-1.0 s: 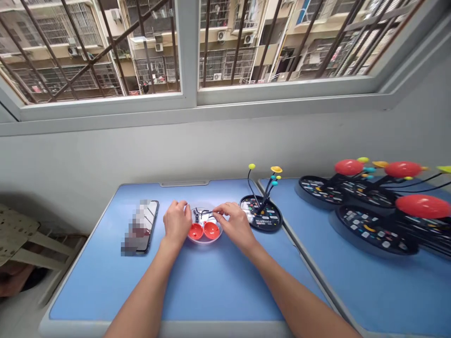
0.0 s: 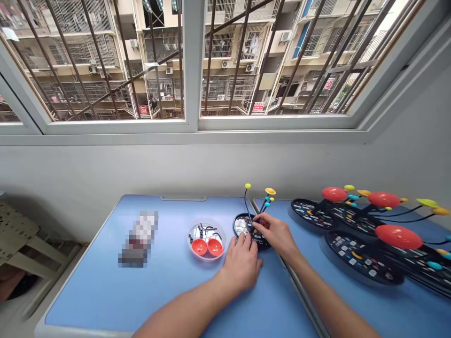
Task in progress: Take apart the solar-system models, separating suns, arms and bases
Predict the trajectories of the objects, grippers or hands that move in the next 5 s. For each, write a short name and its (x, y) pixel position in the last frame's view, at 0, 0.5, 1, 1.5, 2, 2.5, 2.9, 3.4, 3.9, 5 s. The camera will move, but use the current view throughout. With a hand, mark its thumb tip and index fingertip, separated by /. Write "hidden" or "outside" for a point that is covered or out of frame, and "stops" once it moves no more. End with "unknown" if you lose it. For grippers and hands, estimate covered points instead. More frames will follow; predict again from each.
large teal planet ball: (267, 204) (269, 192) (219, 210) (188, 215) (243, 197) (210, 231) (198, 232) (205, 235) (212, 234) hidden
black arm of large teal planet: (260, 213) (257, 206) (213, 227) (195, 228) (232, 203) (200, 237) (202, 249) (205, 257) (198, 256) hidden
left hand: (263, 260)/(257, 241) (262, 253)/(254, 238) (211, 238)/(223, 242) (197, 229)/(201, 239) (206, 238)/(210, 249) (200, 229)/(208, 230) (206, 236)/(209, 241) (209, 241)/(208, 254) (213, 238)/(201, 257) unknown
right hand: (252, 221)/(254, 223) (252, 213)/(254, 211) (216, 246)/(212, 243) (203, 228)/(203, 227) (228, 202)/(230, 209) (198, 231)/(200, 243) (197, 239)/(205, 248) (204, 242)/(199, 237) (209, 234)/(207, 236) unknown

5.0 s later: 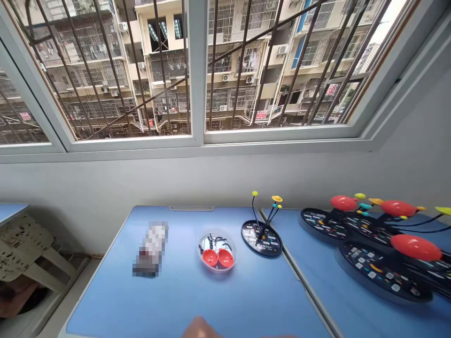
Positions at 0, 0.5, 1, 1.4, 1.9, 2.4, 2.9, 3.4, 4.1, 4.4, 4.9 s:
large teal planet ball: hidden (231, 254) (220, 245) (219, 247) stops
small yellow planet ball: (280, 207) (280, 207) (280, 207) (280, 207) (280, 207) (286, 190) (254, 230) (251, 262) (267, 205) (240, 246) (232, 283)
black arm of small yellow planet: (271, 219) (271, 219) (271, 219) (271, 219) (272, 218) (273, 206) (247, 261) (244, 296) (256, 218) (233, 260) (218, 303)

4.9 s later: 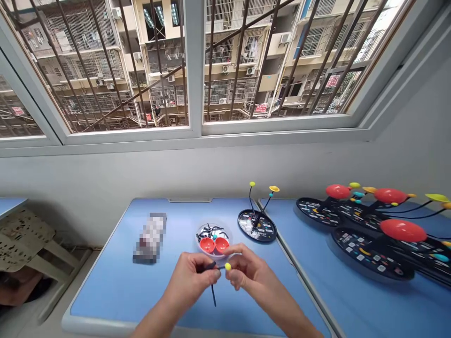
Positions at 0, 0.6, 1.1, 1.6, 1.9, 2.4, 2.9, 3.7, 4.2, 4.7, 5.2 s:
small yellow planet ball: (228, 267) (225, 230) hidden hidden hidden hidden hidden hidden hidden hidden hidden
black arm of small yellow planet: (214, 284) (214, 228) hidden hidden hidden hidden hidden hidden hidden hidden hidden
small teal planet ball: (271, 194) (271, 194) (271, 194) (271, 194) (271, 194) (269, 189) (278, 182) (251, 233) (259, 201) (226, 252) hidden
black arm of small teal planet: (264, 208) (264, 208) (264, 208) (265, 207) (267, 205) (262, 202) (266, 201) (235, 274) (243, 217) (210, 270) (194, 275)
left hand: (221, 271)/(217, 280) (207, 228)/(211, 234) (214, 229)/(217, 233) (255, 247)/(260, 243) (255, 242)/(260, 242) (255, 237)/(260, 238) (258, 240)/(267, 240) (244, 267)/(252, 276) (239, 261)/(243, 278) (221, 258)/(216, 269) (206, 257)/(201, 268)
right hand: (225, 267)/(222, 262) (226, 230)/(223, 230) (248, 235)/(249, 237) (257, 221)/(254, 215) (255, 216)/(255, 216) (255, 215)/(254, 214) (259, 221)/(256, 221) (235, 243)/(234, 258) (243, 212)/(246, 222) (219, 264)/(220, 269) (253, 260)/(256, 272)

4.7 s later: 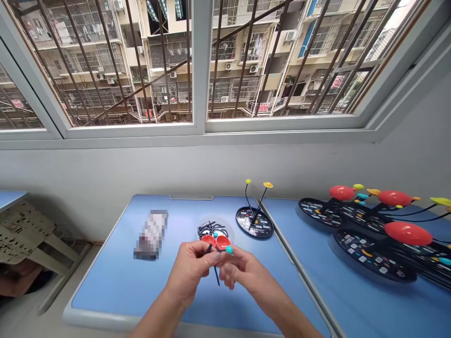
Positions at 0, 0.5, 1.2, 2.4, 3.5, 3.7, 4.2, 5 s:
black arm of small teal planet: (215, 269) (197, 273) (215, 222) hidden hidden hidden hidden hidden
orange ringed planet: (268, 185) (268, 185) (268, 185) (272, 180) (297, 206) (293, 223) (271, 203) (247, 210)
black arm of ringed planet: (260, 203) (260, 203) (260, 203) (266, 197) (267, 224) (256, 231) (250, 216) (229, 225)
left hand: (225, 256)/(219, 267) (209, 255)/(203, 266) (209, 226)/(217, 225) (256, 245)/(262, 241) (263, 234)/(255, 243) (257, 244)/(248, 248) (249, 237)/(248, 253) (223, 221)/(220, 222)
right hand: (222, 262)/(222, 266) (257, 259)/(259, 270) (223, 229)/(219, 225) (256, 216)/(256, 217) (250, 253)/(251, 260) (258, 237)/(257, 244) (239, 216)/(241, 223) (226, 228)/(226, 241)

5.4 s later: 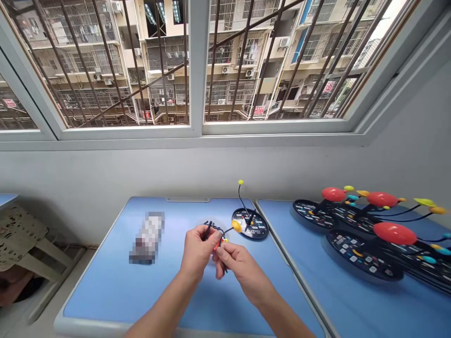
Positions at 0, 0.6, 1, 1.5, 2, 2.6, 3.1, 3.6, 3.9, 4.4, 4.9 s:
orange ringed planet: (237, 225) (240, 271) (241, 236) (220, 229) stops
black arm of ringed planet: (222, 241) (209, 288) (198, 232) (212, 229) hidden hidden hidden hidden hidden hidden hidden
yellow-green planet ball: (241, 182) (241, 182) (241, 182) (241, 182) (236, 181) (238, 170) (250, 179) (271, 214) (298, 192) (243, 232) (251, 276)
black arm of yellow-green planet: (242, 201) (242, 201) (242, 201) (242, 201) (240, 201) (244, 193) (242, 209) (248, 240) (267, 201) (226, 243) (218, 287)
left hand: (223, 232)/(219, 240) (221, 271)/(215, 284) (198, 228)/(201, 236) (207, 225)/(209, 228) (253, 251)/(256, 236) (252, 239)/(255, 237) (256, 223)/(259, 234) (255, 257)/(255, 267) (276, 292)/(278, 305) (229, 237)/(231, 251) (223, 280)/(217, 300)
right hand: (215, 247)/(216, 263) (229, 271)/(230, 268) (234, 239)/(237, 234) (224, 233)/(225, 226) (249, 221)/(251, 218) (253, 208)/(253, 209) (251, 241)/(251, 244) (244, 225)/(241, 231) (256, 198)/(261, 206) (225, 246)/(222, 263) (235, 275)/(236, 278)

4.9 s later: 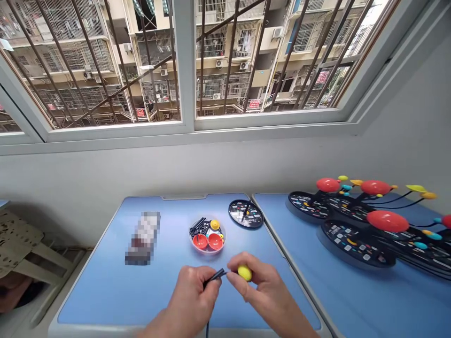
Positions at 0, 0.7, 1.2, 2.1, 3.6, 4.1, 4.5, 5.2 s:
round black model base: (246, 214) (246, 214) (243, 214) (251, 269) hidden hidden hidden (210, 299)
yellow-green planet ball: (245, 273) (215, 224) (210, 233) stops
black arm of yellow-green planet: (211, 286) (208, 222) hidden hidden hidden hidden hidden hidden
black center post: (246, 210) (246, 210) (246, 210) (262, 259) hidden hidden (283, 306) (202, 226)
left hand: (217, 279)/(212, 299) (201, 226)/(205, 228) (246, 269)/(252, 271) (251, 263)/(251, 259) unknown
right hand: (228, 273)/(230, 276) (215, 229)/(211, 223) (247, 212)/(248, 210) (254, 257)/(253, 263) unknown

